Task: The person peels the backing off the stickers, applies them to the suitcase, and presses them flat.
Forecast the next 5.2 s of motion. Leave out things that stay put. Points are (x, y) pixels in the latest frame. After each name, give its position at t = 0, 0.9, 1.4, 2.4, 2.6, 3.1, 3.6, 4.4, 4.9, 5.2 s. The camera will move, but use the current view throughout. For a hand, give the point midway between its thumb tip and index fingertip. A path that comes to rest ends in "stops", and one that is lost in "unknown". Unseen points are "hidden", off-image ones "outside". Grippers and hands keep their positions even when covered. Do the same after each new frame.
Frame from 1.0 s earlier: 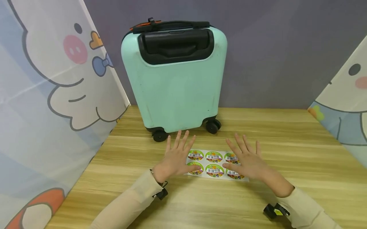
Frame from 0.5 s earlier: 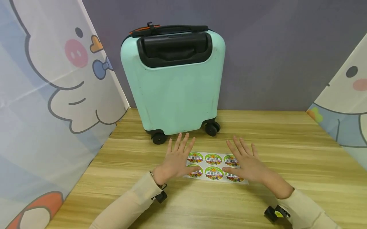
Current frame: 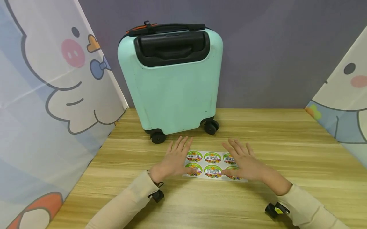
white sticker sheet: (214, 165) (214, 165) (214, 165) (218, 164) (219, 162) (222, 164) (223, 167) (223, 165) (225, 162) (225, 161)
oval green fruit sticker: (194, 156) (194, 156) (194, 156) (198, 153) (200, 151) (203, 151) (205, 152) stops
left hand: (194, 157) (194, 162) (194, 163) (195, 154) (196, 152) (199, 150) stops
right hand: (224, 160) (217, 171) (215, 173) (212, 164) (212, 161) (209, 156) (209, 152) (207, 150) stops

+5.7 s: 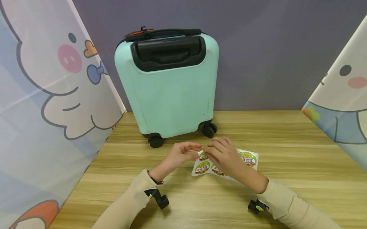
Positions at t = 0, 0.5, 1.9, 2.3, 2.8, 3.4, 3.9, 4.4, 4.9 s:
oval green fruit sticker: (206, 155) (206, 155) (207, 155) (208, 156) (208, 156) (208, 156) (209, 156) (213, 155) (214, 154)
left hand: (200, 154) (200, 153) (200, 149) (200, 148) (198, 147) (197, 148) (196, 148) (194, 148) (193, 148)
right hand: (205, 154) (205, 154) (209, 154) (211, 154) (212, 155) (213, 156) (214, 155) (217, 154) (219, 152)

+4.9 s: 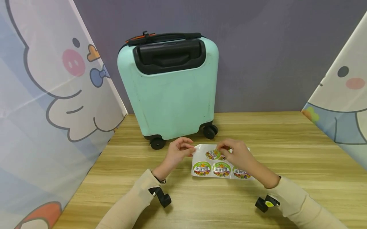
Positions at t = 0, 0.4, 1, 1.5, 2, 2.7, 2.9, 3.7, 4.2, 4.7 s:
oval green fruit sticker: (214, 155) (213, 153) (212, 151) (210, 148) (209, 146) (208, 144) (207, 145) (203, 142) (201, 139) (200, 136)
left hand: (194, 149) (193, 149) (190, 149) (189, 150) (194, 150) (200, 150) (199, 150) (195, 146) (192, 141) (192, 138)
right hand: (220, 152) (220, 151) (220, 151) (219, 150) (219, 149) (216, 149) (216, 150) (212, 149) (209, 145) (209, 142)

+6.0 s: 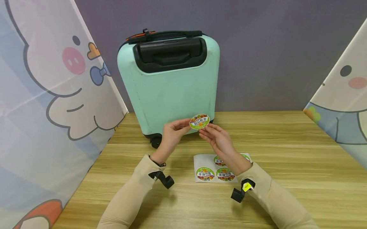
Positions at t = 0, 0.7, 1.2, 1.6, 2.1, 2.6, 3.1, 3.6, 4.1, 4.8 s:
oval green fruit sticker: (200, 122) (198, 113) (198, 106) (199, 102) (198, 97) (200, 91) (201, 86) (201, 81) (199, 78) (198, 77)
left hand: (191, 124) (189, 114) (190, 107) (190, 102) (189, 96) (190, 89) (191, 84) (190, 82) stops
right hand: (207, 127) (205, 118) (205, 110) (206, 106) (206, 101) (207, 96) (208, 90) (207, 85) (204, 83) (203, 82)

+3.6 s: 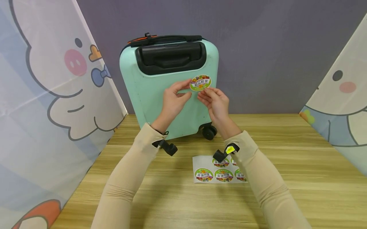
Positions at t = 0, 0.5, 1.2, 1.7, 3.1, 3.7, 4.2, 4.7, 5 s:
left hand: (190, 84) (190, 83) (190, 83) (190, 83) (191, 85) (195, 83) (196, 77) (190, 80) (188, 84)
right hand: (207, 87) (203, 85) (203, 84) (211, 82) (213, 75) (214, 77) (213, 75) (215, 76) (215, 80)

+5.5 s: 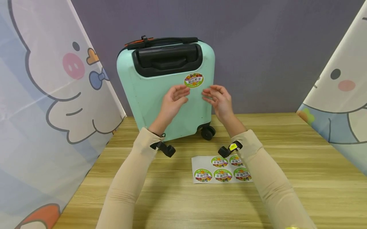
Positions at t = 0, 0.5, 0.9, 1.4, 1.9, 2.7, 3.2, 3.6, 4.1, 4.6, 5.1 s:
white sticker sheet: (221, 169) (221, 169) (221, 169) (221, 169) (221, 169) (221, 169) (218, 165) (219, 163) (217, 164) stops
left hand: (186, 91) (187, 102) (191, 111) (198, 125) (203, 142) (209, 161) (207, 160) (207, 158) (206, 156) (207, 154) (207, 151)
right hand: (212, 87) (209, 104) (209, 116) (212, 127) (214, 137) (214, 155) (215, 158) (214, 159) (215, 157) (213, 157) (211, 157)

